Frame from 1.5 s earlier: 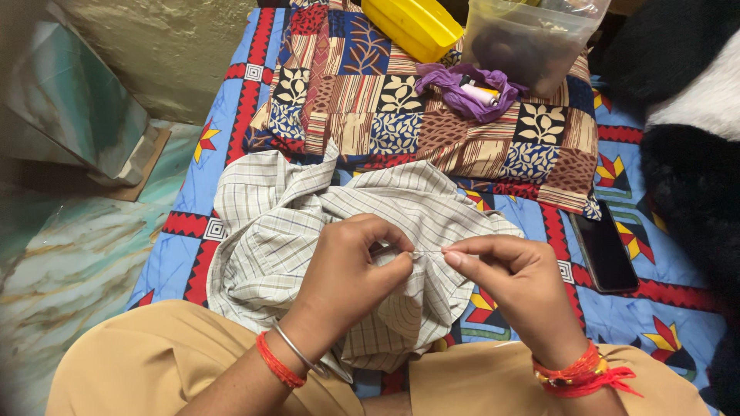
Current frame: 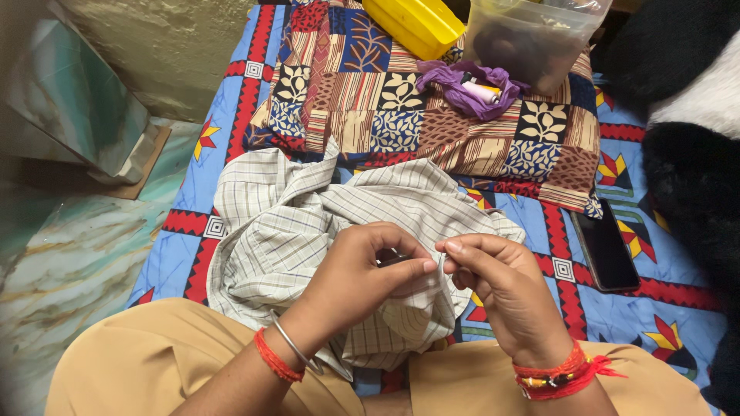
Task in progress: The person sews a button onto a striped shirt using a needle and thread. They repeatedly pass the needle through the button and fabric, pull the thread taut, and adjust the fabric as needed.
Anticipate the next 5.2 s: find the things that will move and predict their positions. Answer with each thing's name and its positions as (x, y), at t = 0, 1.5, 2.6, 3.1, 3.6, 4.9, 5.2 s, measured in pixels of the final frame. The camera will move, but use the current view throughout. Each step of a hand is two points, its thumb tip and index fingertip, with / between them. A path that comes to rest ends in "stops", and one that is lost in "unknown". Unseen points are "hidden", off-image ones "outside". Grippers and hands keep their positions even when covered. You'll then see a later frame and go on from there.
sewing needle with white thread: (442, 259) (467, 256) hidden hidden hidden (629, 186) (638, 188)
left hand: (431, 266)/(425, 264) (413, 251)/(408, 247) (395, 240)/(393, 247) (393, 244)/(395, 249) (406, 254)/(401, 256) (416, 253)/(420, 235) (426, 269)/(429, 249)
right hand: (459, 248)/(442, 246) (481, 235)/(473, 245) (497, 225)/(486, 232) (505, 224)/(494, 230) (445, 257)/(446, 233) (623, 198)/(611, 204) (632, 198)/(620, 201)

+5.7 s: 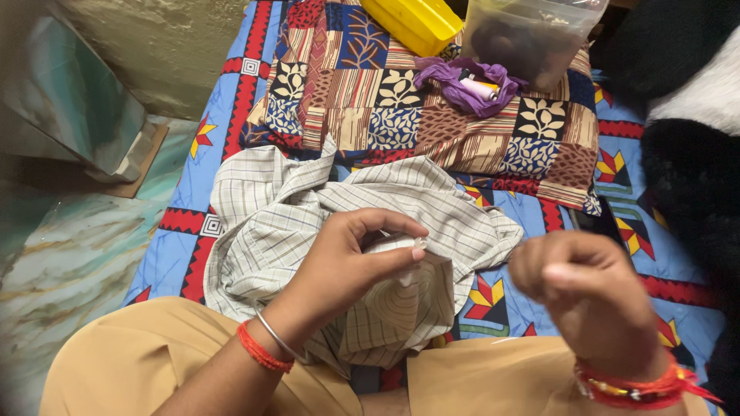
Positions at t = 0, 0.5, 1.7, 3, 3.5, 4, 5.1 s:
sewing needle with white thread: (531, 227) (434, 264) (430, 264) hidden hidden hidden hidden
small white button: (420, 243) (425, 252) hidden hidden (430, 262) (433, 262) hidden
left hand: (419, 254)/(424, 238) (425, 266)/(428, 244) (420, 268)/(423, 251) (432, 283)/(443, 263) (429, 273)/(434, 247) stops
right hand: (557, 266)/(564, 293) (443, 276)/(454, 298) (438, 271)/(447, 296) (469, 260)/(444, 240) (455, 281)/(437, 243) (447, 285)/(440, 247) (449, 264)/(440, 253)

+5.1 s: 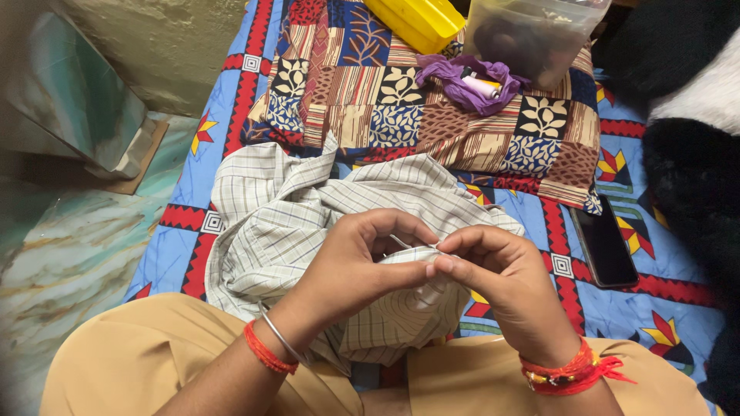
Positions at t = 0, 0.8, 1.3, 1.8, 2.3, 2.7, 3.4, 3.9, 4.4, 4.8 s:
sewing needle with white thread: hidden (452, 240) (450, 243) (448, 245) (447, 248) (450, 245) (456, 240) (487, 213) hidden hidden
left hand: (431, 270)/(433, 244) (430, 273)/(437, 246) (433, 278)/(440, 250) (431, 270)/(436, 250) (426, 268)/(422, 252) (421, 253)/(429, 236) (426, 270)/(435, 237) (430, 269)/(444, 242) (428, 272)/(440, 239) (430, 277)/(442, 244)
right hand: (450, 261)/(441, 250) (457, 249)/(447, 232) (455, 253)/(455, 234) (466, 242)/(460, 227) (462, 247)/(449, 238) (462, 240)/(443, 236) (481, 228)/(463, 225) (507, 215)/(497, 212) (533, 215)/(522, 212) (542, 214)/(523, 203)

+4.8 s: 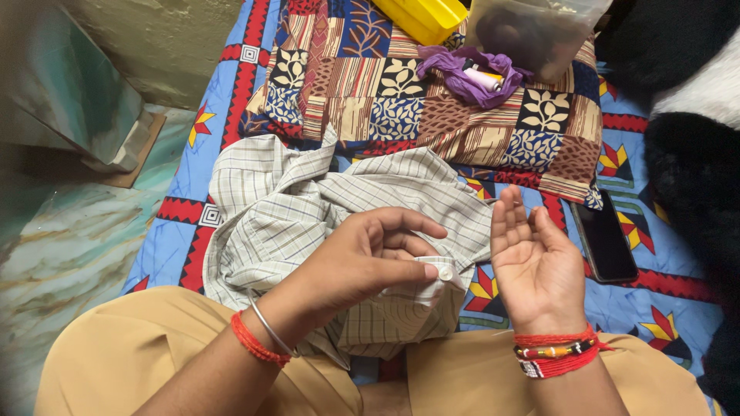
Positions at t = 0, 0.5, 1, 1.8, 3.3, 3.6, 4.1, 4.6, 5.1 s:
small white button: (445, 273) (448, 281) (449, 287) (444, 285) hidden hidden hidden hidden hidden
left hand: (430, 271)/(443, 237) (433, 285)/(446, 246) (434, 296)/(450, 255) (429, 280)/(440, 262) (417, 252)/(431, 233) (417, 263)/(441, 261) (403, 247)/(420, 225) (393, 223)/(406, 209) (397, 246)/(396, 228)
right hand: (544, 208)/(525, 197) (549, 209)/(531, 196) (550, 207)/(534, 196) (552, 205)/(536, 195) (569, 204)/(551, 191) (595, 199)/(579, 196) (461, 221)/(454, 223) (419, 273)/(411, 263) (468, 240)/(460, 233)

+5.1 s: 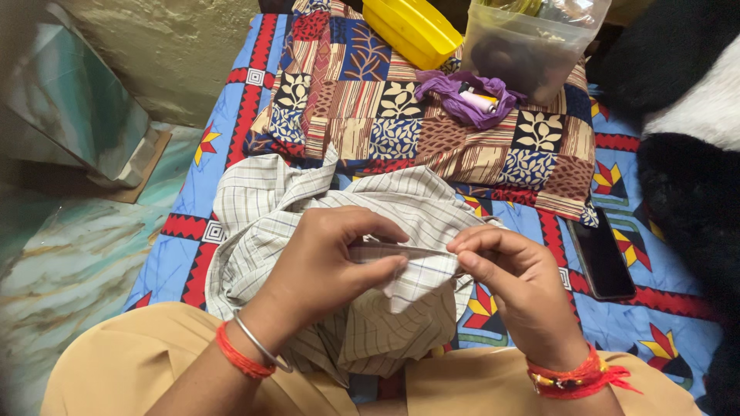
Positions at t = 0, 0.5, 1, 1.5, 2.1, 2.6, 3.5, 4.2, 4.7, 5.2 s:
left hand: (397, 264)/(396, 245) (397, 262)/(403, 245) (407, 269)/(410, 256) (409, 268)/(412, 255) (408, 272)/(413, 254) (412, 275)/(420, 267) (416, 292)/(430, 271) (419, 300)/(430, 278) (419, 308)/(438, 265) (410, 304)/(435, 250)
right hand: (466, 257)/(458, 251) (449, 258)/(443, 254) (443, 261)/(433, 248) (439, 262)/(432, 247) (439, 262)/(431, 249) (427, 282)/(418, 271) (432, 287)/(422, 270) (437, 291)/(427, 277) (441, 292)/(444, 285) (460, 303)/(458, 281)

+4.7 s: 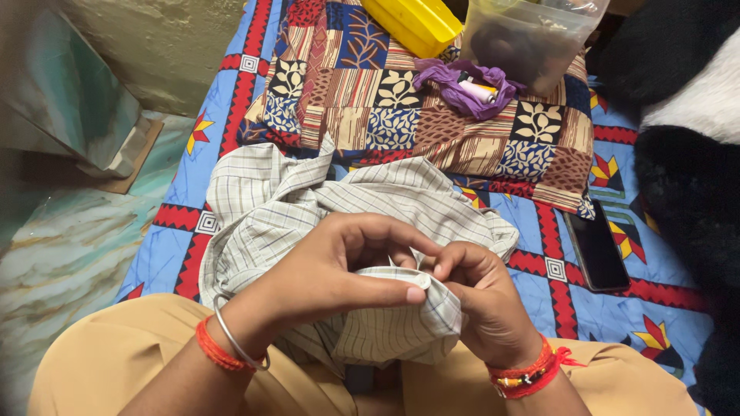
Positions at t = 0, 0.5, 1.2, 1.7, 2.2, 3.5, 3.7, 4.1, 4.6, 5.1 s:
small white button: (422, 281) (418, 282) (421, 282) (430, 297) (430, 287) (421, 258) (421, 260) (419, 262) hidden hidden
left hand: (417, 300)/(437, 257) (409, 297)/(434, 242) (410, 301)/(420, 271) (416, 312)/(429, 286) (418, 300)/(430, 276) (422, 268)/(417, 255) (423, 268)/(418, 253) (423, 269)/(420, 257) (420, 270)/(417, 258) (420, 273)/(411, 257)
right hand: (439, 284)/(443, 277) (459, 295)/(457, 273) (462, 293)/(458, 265) (446, 291)/(446, 267) (459, 271)/(442, 267) (435, 261)/(437, 252) (434, 261)/(439, 255) (432, 259)/(438, 253) (427, 261)/(435, 255) (477, 239)/(475, 231)

